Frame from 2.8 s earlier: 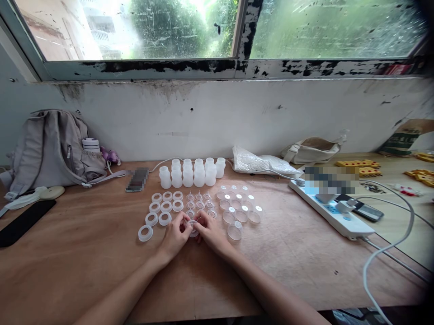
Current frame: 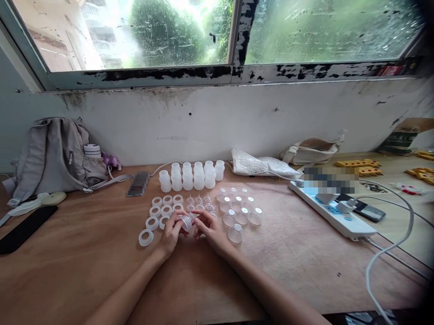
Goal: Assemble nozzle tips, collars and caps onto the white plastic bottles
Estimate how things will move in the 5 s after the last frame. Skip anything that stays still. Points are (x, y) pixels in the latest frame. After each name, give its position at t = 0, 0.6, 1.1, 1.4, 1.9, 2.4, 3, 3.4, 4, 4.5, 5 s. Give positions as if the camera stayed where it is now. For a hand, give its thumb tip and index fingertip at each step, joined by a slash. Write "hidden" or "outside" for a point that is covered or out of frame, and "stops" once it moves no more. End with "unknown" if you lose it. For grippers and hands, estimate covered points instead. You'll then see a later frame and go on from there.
white screw collar: (186, 223) (186, 225) (186, 220) (193, 224) (192, 226) (210, 211) (209, 215) (208, 218) (209, 222) (206, 220) (202, 219)
clear nozzle tip: (191, 219) (192, 222) (193, 219) (198, 219) (197, 221) (215, 207) (215, 210) (213, 212) (214, 217) (211, 215) (206, 212)
white plastic bottle: (165, 181) (165, 181) (165, 181) (165, 181) (162, 178) (193, 232) (200, 227) (197, 228) (198, 231) (195, 229) (194, 235)
left hand: (185, 220)/(187, 216) (187, 221)/(187, 215) (187, 219)/(186, 213) (166, 189)/(161, 182) (159, 172)/(161, 174) (191, 227)/(197, 224) (208, 237)/(205, 214) (205, 239)/(201, 219) (204, 243)/(202, 222) (202, 240)/(199, 219) (203, 238)/(203, 228)
right hand: (195, 219)/(192, 213) (197, 220)/(196, 223) (198, 218)/(198, 221) (203, 213)/(208, 225) (200, 216)/(204, 227) (222, 204)/(218, 206) (218, 207)/(216, 212) (216, 207)/(215, 213) (214, 205)/(223, 221) (212, 208)/(219, 219) (210, 208)/(204, 207)

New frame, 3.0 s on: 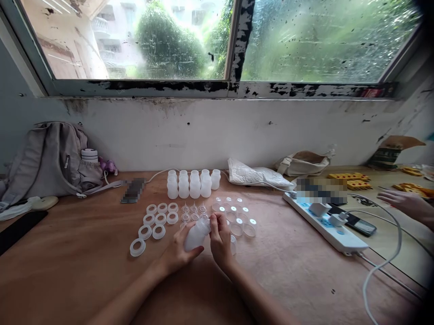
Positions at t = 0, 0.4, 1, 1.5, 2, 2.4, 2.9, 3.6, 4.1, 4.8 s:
white screw collar: (203, 225) (201, 228) (203, 232) (200, 230) (196, 228) (195, 227) (198, 231) (197, 226) (204, 238) (209, 245)
clear nozzle tip: (209, 219) (207, 222) (208, 228) (205, 225) (200, 222) (198, 221) (199, 221) (201, 222) (211, 237) (216, 244)
white plastic bottle: (194, 237) (191, 239) (192, 242) (188, 239) (186, 246) (187, 247) (191, 254) (187, 235) (190, 242) (193, 248)
clear dome cap: (233, 245) (233, 245) (233, 245) (233, 245) (233, 245) (233, 245) (233, 245) (233, 245) (231, 229) (216, 247)
left hand: (202, 248)/(199, 224) (198, 250)/(195, 229) (197, 255)/(196, 231) (195, 251)/(192, 229) (196, 249)/(197, 238) (196, 245)/(197, 239) (201, 264)/(201, 251) (195, 243)/(188, 225) (196, 251)/(191, 231) (199, 259)/(196, 238)
right hand: (212, 217)/(210, 221) (210, 217)/(209, 223) (208, 215)/(217, 231) (206, 218)/(213, 229) (204, 218)/(198, 216) (196, 224)/(193, 219) (191, 228)/(192, 229) (218, 223)/(219, 222) (237, 225)/(236, 218) (221, 237)/(220, 231)

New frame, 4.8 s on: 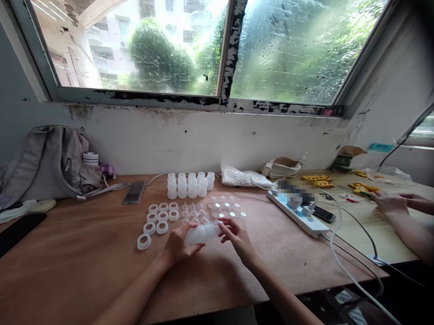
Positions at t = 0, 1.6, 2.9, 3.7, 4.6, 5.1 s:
white screw collar: (210, 232) (210, 232) (173, 182) (161, 181) (164, 178) (164, 178)
clear nozzle tip: (216, 231) (217, 232) (174, 176) (160, 176) (163, 174) (163, 174)
white plastic bottle: (197, 236) (195, 236) (169, 199) (161, 190) (165, 188) (165, 188)
clear dome cap: (216, 231) (216, 233) (174, 176) (160, 177) (163, 175) (163, 175)
white screw collar: (162, 227) (162, 227) (162, 227) (162, 227) (163, 225) (179, 217)
left hand: (202, 245)/(198, 227) (196, 248)/(200, 229) (171, 200)/(171, 195) (164, 193)/(160, 186) (170, 226)/(167, 225) (187, 218)/(185, 217)
right hand: (220, 224)/(218, 220) (210, 207)/(204, 227) (215, 203)/(206, 212) (200, 213)/(199, 219) (205, 223)/(203, 216) (201, 216)/(201, 214)

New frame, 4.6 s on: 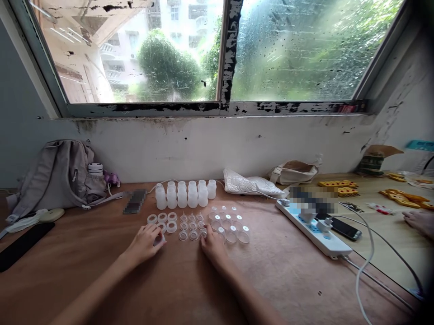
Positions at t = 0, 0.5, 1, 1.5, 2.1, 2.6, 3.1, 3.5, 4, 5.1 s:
white screw collar: (159, 238) (173, 231) (190, 232) (187, 233) (189, 236) (190, 236) (192, 236) (190, 235) (190, 237) (190, 240)
clear nozzle tip: (203, 234) (199, 232) (196, 230) (191, 233) (191, 234) (191, 235) (193, 234) (191, 233) stops
left hand: (165, 240)/(163, 238) (181, 233)/(179, 231) (188, 235)/(188, 224) (188, 236)/(187, 225) (187, 234)/(189, 227) (186, 230)/(193, 230) (188, 233)/(191, 232) (191, 237)/(191, 232) (190, 241)/(192, 234) (189, 236)/(192, 239)
right hand: (203, 236)/(202, 228) (196, 231)/(197, 228) (199, 233)/(196, 226) (197, 240)/(192, 231) (193, 234)/(193, 234) (193, 232)/(192, 236) (194, 230)/(197, 236) (192, 235)/(193, 232) (192, 239)/(194, 237) (192, 234)/(196, 240)

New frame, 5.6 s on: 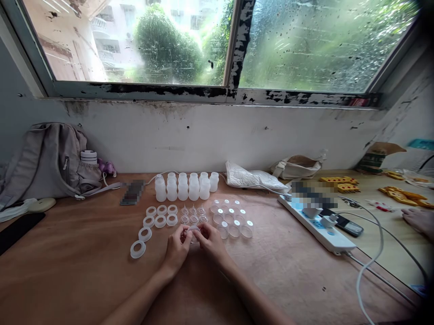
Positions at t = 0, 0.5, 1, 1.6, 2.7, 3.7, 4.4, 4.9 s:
white screw collar: (194, 235) (194, 235) (194, 232) (190, 232) (191, 230) (196, 226) (202, 224) (202, 216)
clear nozzle tip: (193, 230) (193, 231) (194, 230) (195, 228) (197, 228) (201, 223) (207, 220) (208, 216)
white plastic bottle: (172, 190) (172, 190) (172, 190) (172, 190) (172, 190) (172, 216) (167, 233) (186, 221)
left hand: (192, 231)/(193, 234) (192, 233)/(190, 239) (194, 235)/(193, 230) (191, 230)/(189, 226) (183, 214)/(184, 207) (166, 210)/(167, 208) (172, 231)/(161, 220) (189, 227)/(185, 213)
right hand: (194, 229)/(195, 233) (195, 230)/(198, 237) (198, 234)/(196, 231) (201, 223)/(197, 217) (200, 226)/(201, 232) (205, 222)/(203, 228) (208, 220)/(207, 224) (212, 218)/(211, 215)

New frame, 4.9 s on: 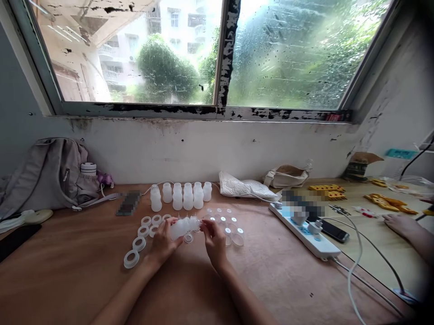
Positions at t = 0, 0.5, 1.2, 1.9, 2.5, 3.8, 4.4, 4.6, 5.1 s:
white screw collar: (193, 224) (188, 230) (188, 235) (192, 238) (194, 239) (196, 242) (196, 238) (195, 237) (191, 237)
clear nozzle tip: (199, 224) (194, 228) (194, 233) (194, 231) hidden hidden hidden hidden (196, 233)
white plastic bottle: (178, 229) (175, 235) (175, 238) (185, 256) (187, 263) (189, 265) (191, 253) (188, 249) (182, 243)
left hand: (181, 235)/(178, 221) (176, 239)/(178, 226) (173, 241)/(178, 229) (194, 254)/(192, 241) (196, 257)/(198, 259) (195, 263)/(200, 264) (196, 263)/(197, 248) (192, 255)/(190, 239) (188, 247)/(186, 233)
right hand: (203, 225)/(202, 223) (199, 227)/(197, 227) (196, 230)/(200, 238) (192, 233)/(192, 235) (192, 235)/(190, 231) (193, 238)/(192, 238) (189, 237)/(192, 237) (186, 237)/(187, 234) (215, 235)/(212, 226)

